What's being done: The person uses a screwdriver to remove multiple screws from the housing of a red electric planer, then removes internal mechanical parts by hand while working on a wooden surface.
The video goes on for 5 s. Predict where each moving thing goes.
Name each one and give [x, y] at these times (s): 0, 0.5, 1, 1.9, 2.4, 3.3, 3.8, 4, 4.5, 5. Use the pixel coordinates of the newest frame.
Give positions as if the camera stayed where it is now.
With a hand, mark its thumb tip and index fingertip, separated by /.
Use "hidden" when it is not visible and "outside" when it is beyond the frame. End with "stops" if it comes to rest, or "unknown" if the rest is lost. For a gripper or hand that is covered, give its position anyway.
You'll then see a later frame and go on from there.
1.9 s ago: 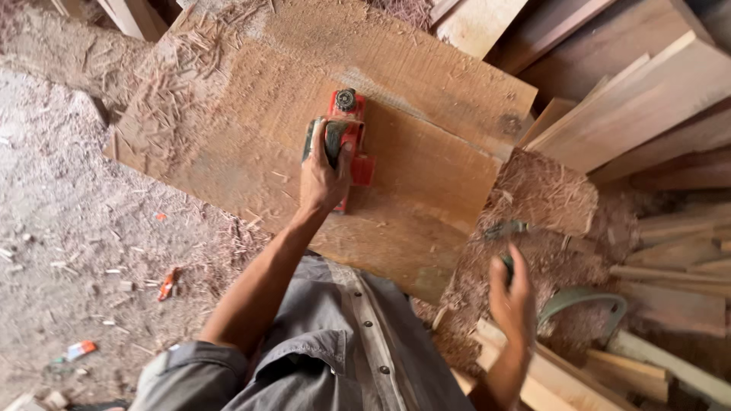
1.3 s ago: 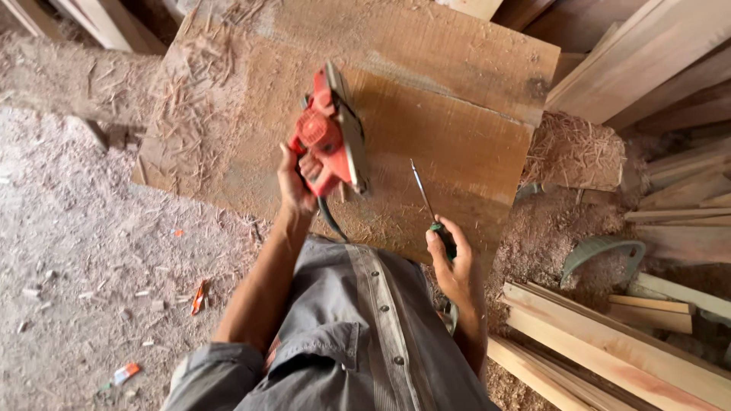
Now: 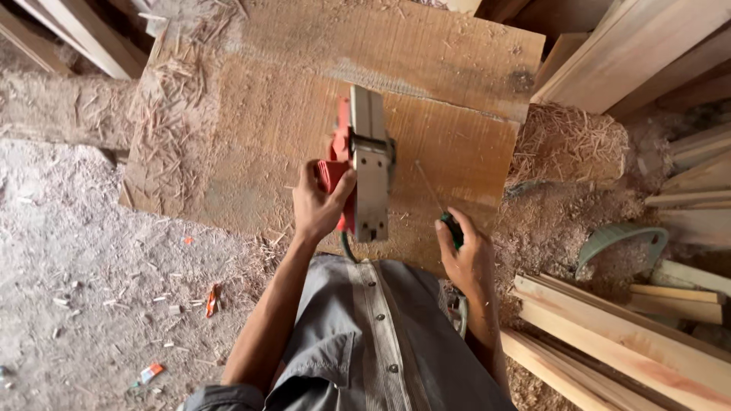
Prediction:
red electric planer: [359, 162] [336, 131] [334, 131] [332, 133] [332, 133] [323, 128] [328, 127] [315, 130] stops
green-handled screwdriver: [444, 213] [463, 211] [443, 210] [391, 199] [392, 197] [395, 147] [410, 133] [418, 129] [404, 142] [397, 147]
dark oval belt cover: [391, 160] [361, 131] [355, 127] [336, 123] stops
left hand: [351, 175]/[327, 168] [297, 117]/[309, 118] [250, 142]/[289, 147] [355, 174]/[367, 170] [355, 172]/[366, 169] [322, 172]/[318, 172] [344, 161]/[331, 164] [345, 173]/[336, 160] [379, 129]/[387, 141] [375, 134]/[384, 136]
right hand: [440, 224]/[449, 210] [458, 224]/[468, 211] [440, 222]/[454, 208] [395, 213]/[404, 194] [395, 210]/[404, 191] [413, 160]/[397, 137] [410, 141]/[439, 126] [414, 137]/[434, 103] [405, 152]/[408, 120] [409, 142]/[428, 137]

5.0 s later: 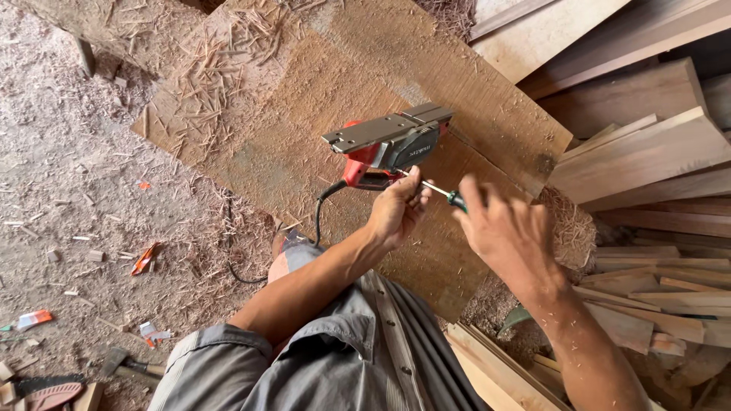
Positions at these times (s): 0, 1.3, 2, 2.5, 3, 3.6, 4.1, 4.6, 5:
left hand: [413, 170]/[420, 176] [409, 170]/[418, 176] [410, 172]/[421, 177] [411, 172]/[422, 176] [409, 171]/[420, 174] [408, 175]/[416, 169] [388, 170]/[403, 174] [388, 162]/[401, 165] [388, 154]/[402, 157]
right hand: [463, 197]/[476, 200] [453, 206]/[484, 197] [452, 207]/[489, 201] [453, 219]/[491, 182] [454, 202]/[490, 191] [460, 213]/[489, 196] [458, 220]/[487, 211] [453, 194]/[486, 197] [447, 202]/[473, 185]

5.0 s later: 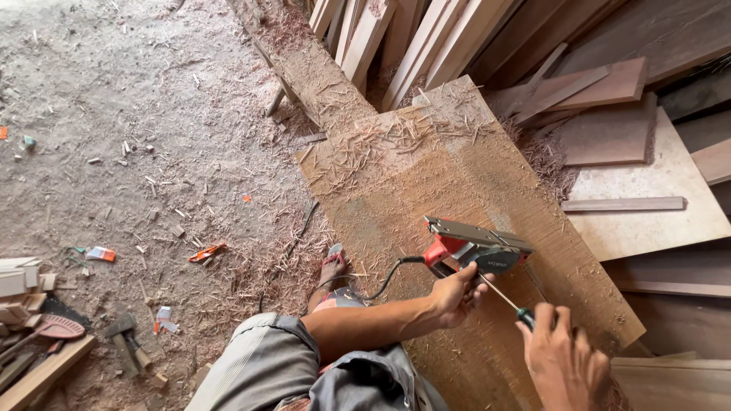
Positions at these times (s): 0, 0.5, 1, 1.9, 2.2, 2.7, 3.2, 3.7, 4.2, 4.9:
red electric planer: [475, 247] [475, 247] [475, 247] [475, 247] [475, 247] [475, 247] [475, 247] [475, 247] [475, 247] [461, 224]
green-handled screwdriver: [517, 311] [523, 311] [506, 351] outside outside outside [488, 410] [524, 311] [518, 298] [553, 273]
left hand: [472, 263]/[483, 272] [469, 267]/[479, 273] [459, 319]/[447, 321] [405, 277]/[405, 267] [436, 300]/[434, 292] [456, 308]/[454, 299] [433, 320]/[429, 317] [477, 274]/[486, 282] [493, 271]/[501, 281] [467, 245]/[485, 232]
right hand: [518, 318]/[546, 317] [518, 315]/[547, 325] [529, 374]/[535, 382] outside outside outside outside [522, 322]/[532, 322] [512, 314]/[526, 305] [559, 278]/[561, 297]

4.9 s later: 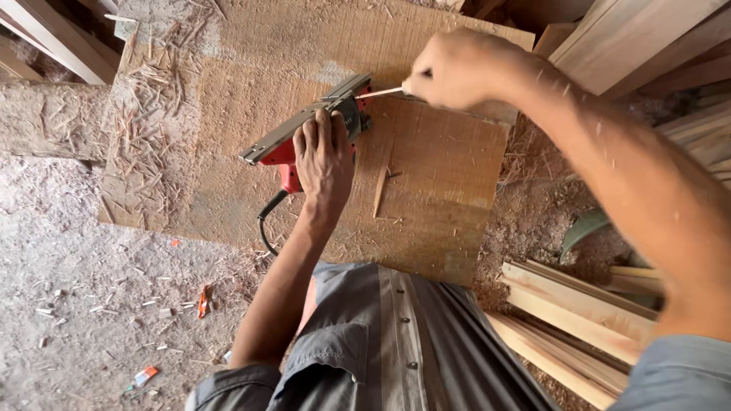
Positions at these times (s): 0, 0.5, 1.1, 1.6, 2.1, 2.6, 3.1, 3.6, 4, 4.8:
red electric planer: [308, 131] [309, 127] [323, 126] [324, 125] [323, 123] [323, 120] [328, 121] [335, 131] stops
green-handled screwdriver: [405, 89] [395, 82] [415, 83] [428, 78] [420, 82] [418, 81] [427, 83] [444, 102] [472, 206] [480, 227]
dark oval belt cover: [345, 119] [345, 119] [345, 119] [345, 119] [345, 119] [345, 119] [345, 119] [345, 119] [366, 136] [400, 165]
left hand: [335, 137]/[330, 112] [343, 117]/[340, 102] [383, 77]/[389, 76] [388, 85]/[380, 73] [387, 89]/[377, 71] [389, 88]/[376, 71] [398, 87]/[383, 80] [382, 85]/[376, 61] [382, 115]/[382, 87] [395, 179]/[385, 143]
right hand: [414, 87]/[434, 98] [400, 81]/[434, 54] [410, 79]/[413, 18] [448, 60]/[456, 57] [443, 67]/[458, 75] [455, 64]/[466, 83] [445, 66]/[458, 69] [461, 96]/[463, 74] [457, 212]/[464, 207] [451, 228]/[457, 228]

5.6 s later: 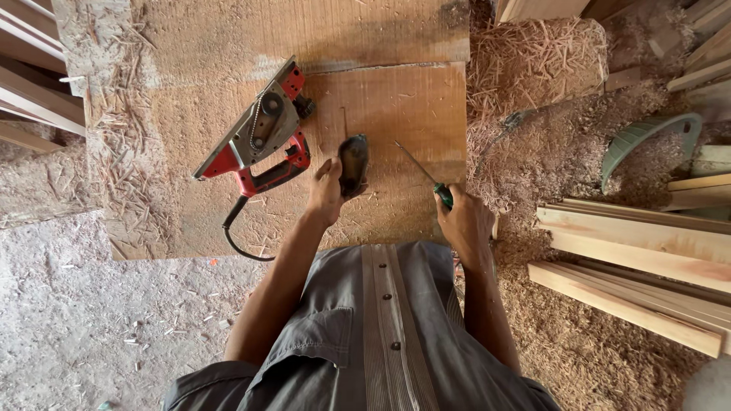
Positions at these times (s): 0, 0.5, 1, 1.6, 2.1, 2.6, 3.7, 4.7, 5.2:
red electric planer: [258, 128] [258, 128] [258, 128] [258, 128] [258, 128] [258, 128] [258, 128] [273, 142] [273, 145]
green-handled screwdriver: [436, 185] [433, 183] [391, 141] [364, 143] [364, 143] [364, 143] [364, 143] [292, 186] [281, 188]
dark oval belt cover: [353, 164] [348, 179] [352, 212] [333, 199] [344, 174] [340, 150] stops
left hand: [335, 158]/[348, 157] [332, 174]/[345, 178] [339, 207]/[348, 206] [319, 201]/[330, 194] [337, 179]/[335, 167] [337, 182]/[336, 180] [298, 211]/[299, 203] [272, 195]/[270, 206] [274, 194]/[268, 203]
right hand: [439, 198]/[447, 193] [433, 194]/[443, 191] [388, 154]/[397, 151] [369, 153]/[369, 148] [381, 156]/[380, 150] [379, 140]/[379, 136] [369, 187]/[391, 198] [322, 205]/[328, 194] [314, 205]/[322, 191]

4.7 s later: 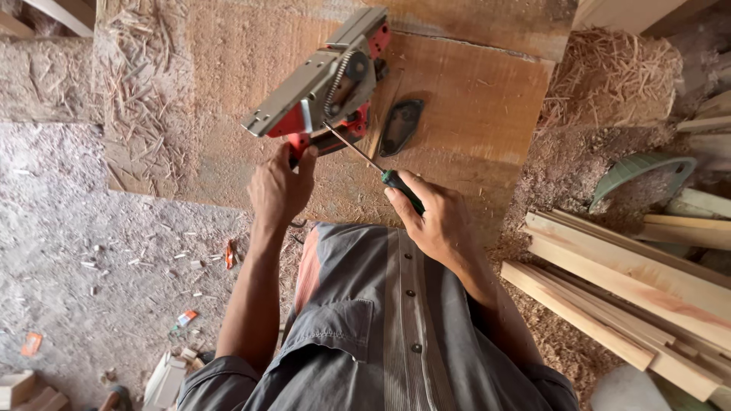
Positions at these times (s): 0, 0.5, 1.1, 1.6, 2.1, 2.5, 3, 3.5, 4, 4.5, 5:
green-handled screwdriver: [383, 172] [371, 171] [368, 171] [367, 164] [361, 148] [364, 150] [352, 157] [355, 149] [364, 154] [378, 153] [372, 140]
left hand: [309, 149]/[298, 158] [313, 149]/[298, 154] [316, 151]/[301, 156] [319, 151]/[304, 157] [319, 152]/[309, 160] [310, 160]/[293, 158] [340, 139]/[364, 145] [339, 128]/[363, 134] [347, 143]/[356, 128] [344, 132]/[358, 116] [333, 120]/[345, 104]
right hand: [391, 191]/[394, 177] [383, 190]/[391, 174] [381, 192]/[388, 172] [388, 187]/[385, 155] [392, 162]/[370, 133] [375, 149]/[409, 146] [362, 163]/[357, 106] [371, 162]/[391, 114] [378, 166]/[404, 112] [406, 158]/[414, 138] [390, 156]/[400, 124]

